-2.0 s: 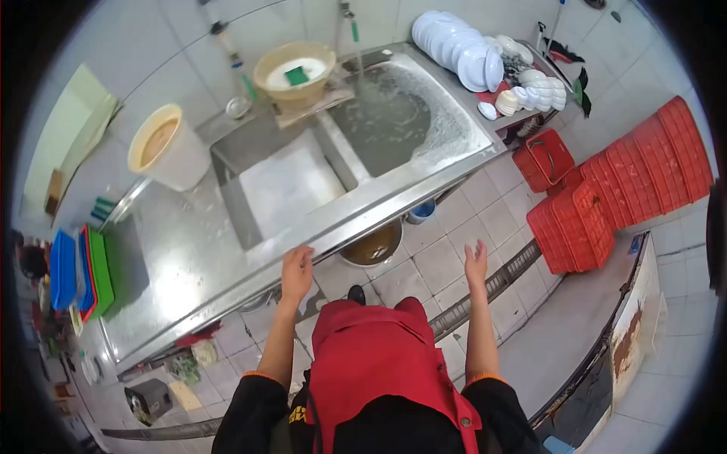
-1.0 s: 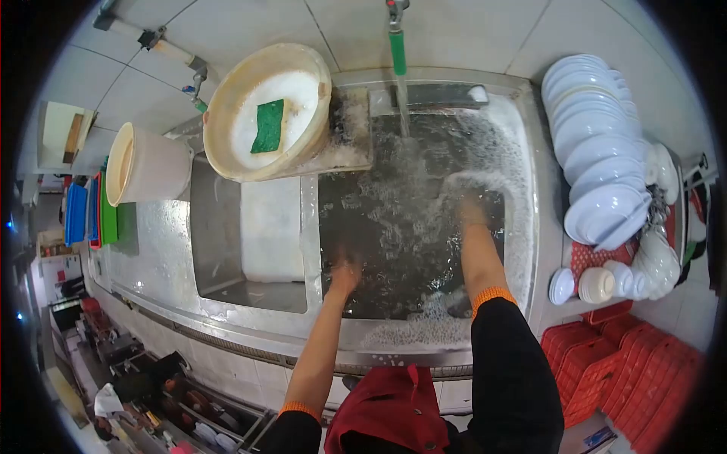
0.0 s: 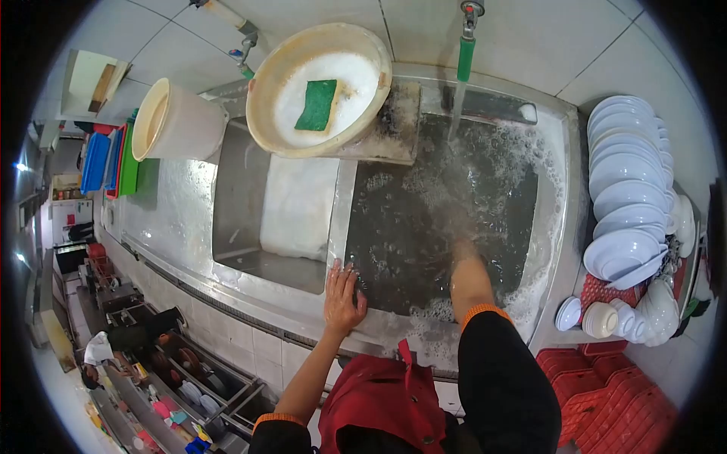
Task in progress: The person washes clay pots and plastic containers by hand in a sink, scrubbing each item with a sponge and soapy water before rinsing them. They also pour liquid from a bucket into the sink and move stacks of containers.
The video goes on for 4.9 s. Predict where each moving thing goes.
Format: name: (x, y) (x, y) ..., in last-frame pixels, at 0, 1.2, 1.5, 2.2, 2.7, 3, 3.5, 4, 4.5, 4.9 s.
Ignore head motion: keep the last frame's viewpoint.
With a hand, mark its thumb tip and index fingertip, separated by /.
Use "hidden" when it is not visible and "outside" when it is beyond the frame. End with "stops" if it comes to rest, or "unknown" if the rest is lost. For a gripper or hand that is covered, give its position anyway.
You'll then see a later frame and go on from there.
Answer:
stack of large brown clay lids: hidden (307, 321) (191, 264) (118, 267) (130, 247) (126, 245) (127, 237) (126, 225) stops
left hand: (358, 294)/(355, 274) (247, 349)/(239, 340) (269, 397)/(268, 395) (171, 336)/(173, 331) (126, 256)/(131, 248) (116, 253)/(123, 248) (118, 242)/(128, 240) (117, 228)/(122, 224) (126, 235)/(125, 229) (170, 229)/(166, 216)
right hand: (448, 210)/(459, 199) (287, 302)/(223, 256) (160, 235)/(136, 214) (120, 263)/(113, 264) (137, 265)/(126, 262) (127, 238)/(129, 227) (124, 230)/(132, 221) (123, 218)/(136, 211) (203, 325)/(208, 323) (241, 383)/(246, 381)

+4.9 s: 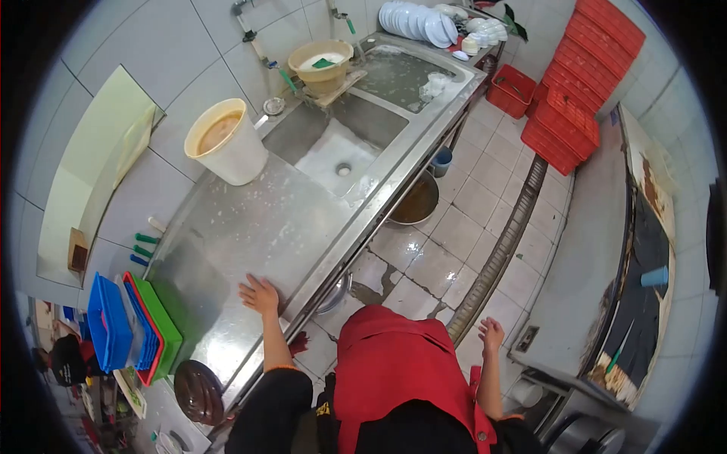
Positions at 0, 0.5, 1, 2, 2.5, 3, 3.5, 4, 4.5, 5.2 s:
stack of medium brown clay lids: hidden hidden hidden hidden (406, 85) (360, 39) (255, 200) (211, 361) (226, 369) (236, 360)
left hand: (263, 279)/(248, 276) (345, 143)/(334, 139) (406, 108)/(392, 96) (402, 106)/(388, 102) (400, 103)/(389, 98) (388, 100)/(374, 95) (391, 385)/(383, 394) (304, 424)/(297, 426) (217, 392)/(216, 387) (224, 388)/(219, 386)
right hand: (488, 319)/(486, 317) (504, 230)/(503, 230) (439, 82)/(438, 73) (417, 98)/(414, 97) (418, 74)/(408, 70) (384, 24)/(371, 14) (244, 186)/(227, 179) (217, 361)/(197, 371) (236, 391)/(207, 376) (224, 355)/(231, 331)

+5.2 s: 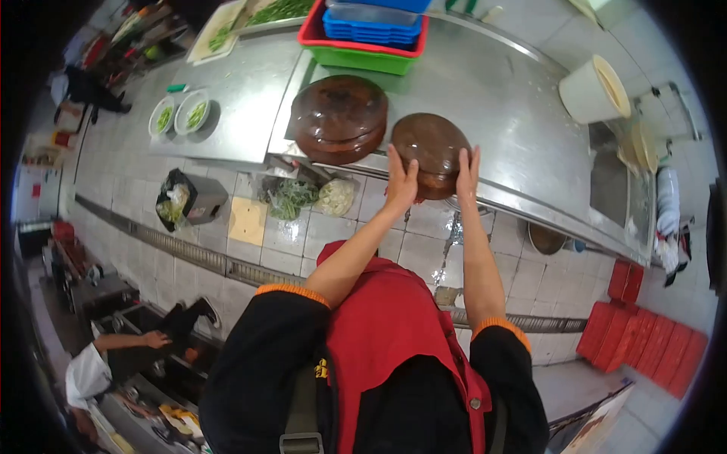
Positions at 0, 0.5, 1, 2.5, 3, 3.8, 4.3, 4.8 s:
left hand: (413, 161)/(393, 146) (415, 167)/(385, 147) (439, 297)/(427, 299) (628, 229)/(628, 222) (627, 228)/(628, 222) (627, 230)/(629, 224) (627, 230)/(628, 225) (633, 223)/(629, 215)
right hand: (464, 150)/(479, 146) (476, 184)/(479, 164) (597, 276)/(594, 271) (607, 219)/(606, 213) (607, 218)/(606, 212) (608, 213)/(606, 208) (621, 212)/(614, 211) (639, 210)/(630, 207)

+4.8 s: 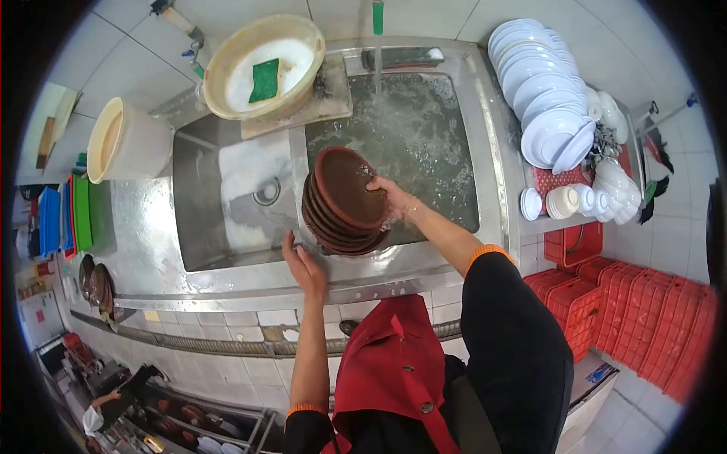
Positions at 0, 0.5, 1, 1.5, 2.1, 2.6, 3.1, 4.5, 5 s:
tall stack of small brown clay lids: (344, 201) (235, 211) (120, 238) (95, 252) (88, 272) (93, 270) stops
left hand: (304, 244)/(294, 231) (175, 212)/(194, 191) (109, 280)/(83, 243) (90, 273)/(74, 260) (84, 286)/(75, 270) (76, 270)/(79, 259) (70, 282)/(67, 272) (177, 254)/(177, 250) (242, 383)/(242, 382)
right hand: (372, 182)/(355, 186) (259, 203)/(244, 197) (134, 241)/(136, 220) (104, 261)/(95, 232) (97, 286)/(79, 267) (88, 263)/(92, 250) (128, 281)/(128, 270) (376, 46)/(378, 15) outside

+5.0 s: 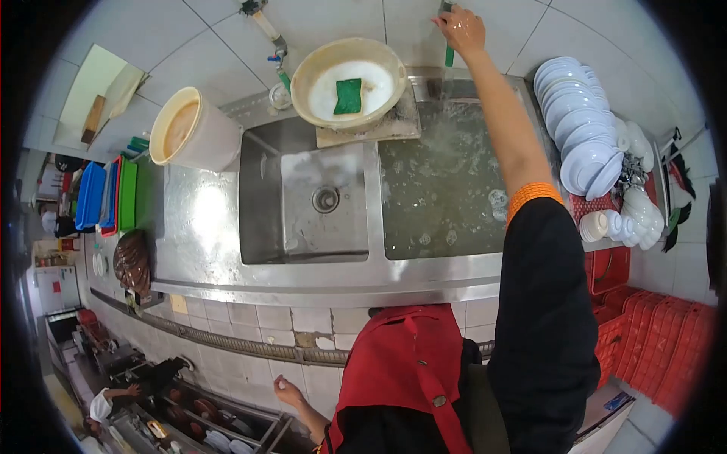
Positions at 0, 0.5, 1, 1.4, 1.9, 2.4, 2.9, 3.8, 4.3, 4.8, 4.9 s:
small blue plastic bucket: hidden hidden hidden hidden hidden hidden (464, 278) (458, 256) (471, 344) (484, 387) (489, 368)
small round drain stopper: hidden hidden hidden hidden (433, 95) (416, 96) hidden hidden hidden hidden hidden
left hand: (280, 378)/(280, 378) (338, 407)/(338, 406) (329, 420)/(327, 419) (322, 412)/(322, 411) (248, 354)/(251, 353) (246, 323)/(248, 320) (302, 301)/(302, 297) (443, 254)/(440, 256) (453, 335)/(447, 333) (443, 382)/(443, 375) (397, 360)/(400, 351)
right hand: (437, 20)/(447, 20) (435, 183)/(444, 172) (454, 241)/(462, 239) (456, 185)/(459, 186) (452, 92)/(447, 85) (505, 212)/(520, 205) (440, 398)/(444, 402) (334, 424)/(332, 424) (445, 403)/(447, 402) (491, 412)/(498, 405) (498, 403)/(508, 395)

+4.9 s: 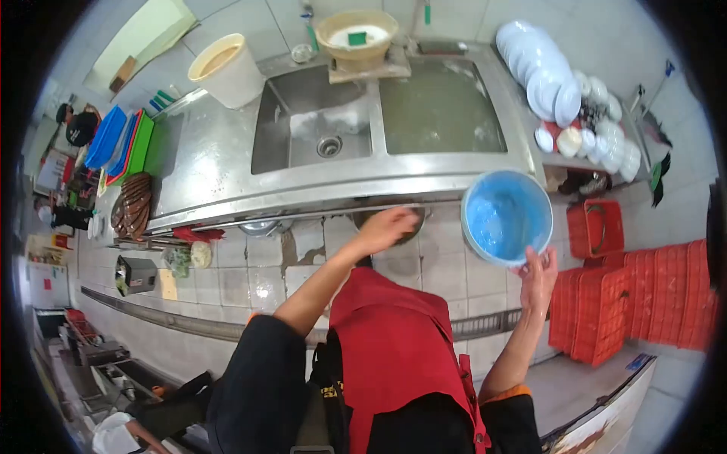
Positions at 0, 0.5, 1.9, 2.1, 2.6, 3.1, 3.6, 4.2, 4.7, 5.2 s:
small blue plastic bucket: (507, 218) (424, 1) (488, 62) (534, 177) (471, 267) (458, 233) hidden hidden hidden hidden
beige basin with suds and green sponge: (357, 40) (357, 40) (357, 40) (357, 40) (357, 40) (357, 40) (357, 40) (360, 36) (404, 45) (454, 99)
left hand: (410, 221)/(411, 222) (279, 307)/(280, 312) (283, 267)/(284, 268) (304, 289)/(305, 289) (283, 342)/(282, 343) (289, 388)/(289, 391) (276, 274)/(281, 278) (334, 42)/(335, 39) (368, 50)/(366, 41) (431, 96)/(425, 89)
right hand: (530, 248)/(537, 246) (408, 8)/(427, 4) (524, 73)/(524, 72) (566, 197)/(568, 190) (472, 275)/(482, 278) (451, 244)/(457, 246) (519, 206)/(516, 207) (377, 43)/(380, 45) (437, 61)/(436, 61) (481, 113)/(478, 114)

